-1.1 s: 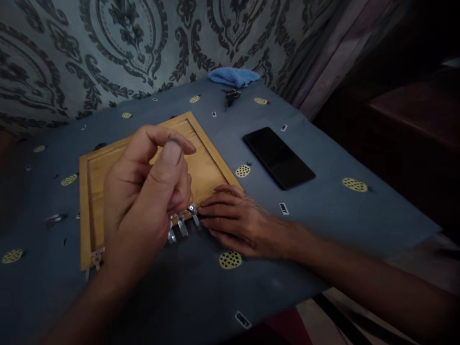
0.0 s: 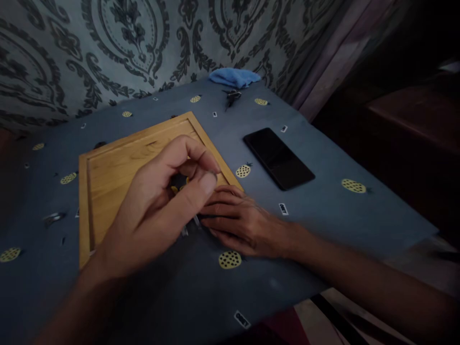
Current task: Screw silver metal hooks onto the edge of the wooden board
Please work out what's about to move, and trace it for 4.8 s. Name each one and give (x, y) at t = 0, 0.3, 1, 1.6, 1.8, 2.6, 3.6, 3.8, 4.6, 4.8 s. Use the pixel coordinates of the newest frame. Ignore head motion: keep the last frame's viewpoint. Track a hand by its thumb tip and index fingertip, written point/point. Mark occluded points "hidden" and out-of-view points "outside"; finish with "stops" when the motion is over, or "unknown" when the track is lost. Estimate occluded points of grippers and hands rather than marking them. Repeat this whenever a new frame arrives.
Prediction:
yellow and black screwdriver: (178, 186) (183, 186) (183, 193) (185, 192) (185, 193) hidden (180, 176) (178, 177) hidden hidden
left hand: (213, 169)/(215, 175) (200, 194)/(206, 185) (196, 202)/(194, 201) (197, 199)/(192, 199) (196, 201)/(189, 199) (187, 197)/(189, 201) (217, 160)/(227, 162) (212, 163)/(229, 160) (220, 141)/(223, 164) (180, 116)/(190, 150)

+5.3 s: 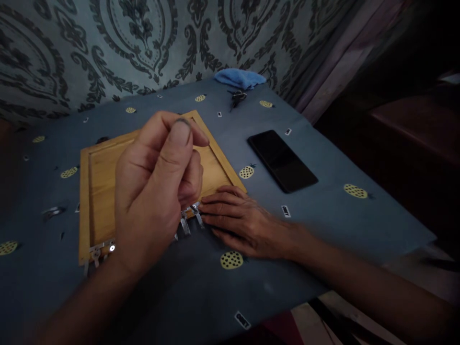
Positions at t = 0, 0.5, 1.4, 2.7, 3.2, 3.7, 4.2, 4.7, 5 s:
yellow and black screwdriver: hidden hidden hidden hidden hidden hidden (159, 186) (79, 234) (104, 203)
left hand: (191, 118)/(201, 148) (214, 132)/(224, 151) unknown
right hand: (212, 232)/(199, 222) (212, 232)/(199, 222) (213, 232)/(199, 223) (212, 232)/(201, 223) (212, 231)/(199, 225) (214, 230)/(200, 225) (213, 227)/(203, 222) (220, 207)/(208, 208) (211, 204)/(199, 201)

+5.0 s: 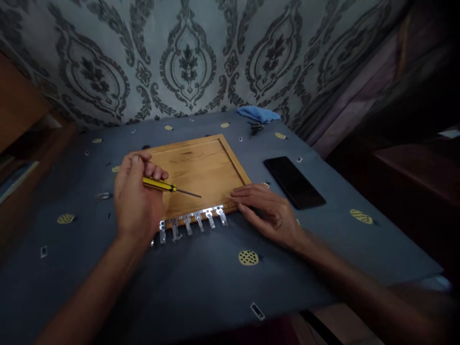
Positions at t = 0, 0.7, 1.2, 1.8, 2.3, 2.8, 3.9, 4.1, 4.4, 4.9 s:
yellow and black screwdriver: (168, 188) (220, 175) (218, 176) (206, 175) (208, 179) (208, 180) (238, 170) (248, 179) (249, 183) (246, 187)
left hand: (142, 151)/(149, 159) (120, 169)/(126, 169) (109, 197)/(108, 190) (110, 199)/(108, 192) (102, 196)/(103, 191) (102, 194)/(99, 191) (209, 238)/(207, 218) (207, 231)/(206, 217) stops
right hand: (237, 205)/(228, 202) (208, 183)/(206, 176) (205, 187)/(205, 181) (215, 184)/(211, 183) (222, 183)/(216, 180) (221, 185)/(215, 182) (227, 189)/(238, 169) (229, 187)/(235, 174) (230, 191)/(233, 182) (227, 196)/(227, 185)

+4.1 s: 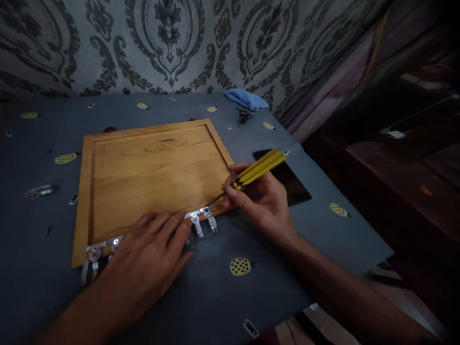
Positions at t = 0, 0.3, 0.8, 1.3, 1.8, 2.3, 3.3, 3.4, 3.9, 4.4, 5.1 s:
yellow and black screwdriver: (247, 177) (248, 183) (243, 186) (240, 185) (220, 209) (217, 217) (216, 212) (216, 213) (232, 214) (223, 219) (215, 230)
right hand: (223, 188)/(229, 170) (223, 192)/(226, 180) (219, 197)/(219, 183) (233, 184)/(229, 152) (244, 132)/(242, 188) unknown

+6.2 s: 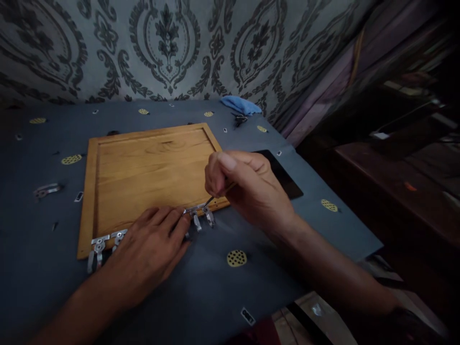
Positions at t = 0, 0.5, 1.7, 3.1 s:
right hand: (216, 150)/(221, 198) (233, 132)/(246, 185) (219, 142)/(243, 196) (228, 138)/(245, 190)

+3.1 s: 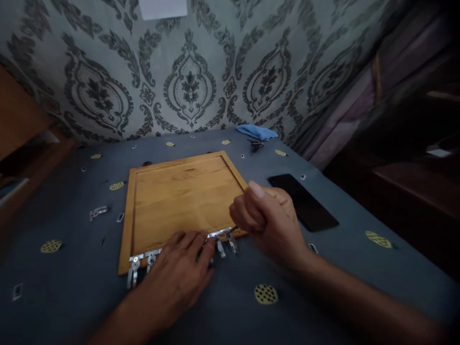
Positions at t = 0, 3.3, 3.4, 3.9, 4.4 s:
yellow and black screwdriver: (234, 229) (187, 190) stops
right hand: (247, 182)/(266, 224) (237, 203)/(229, 202) stops

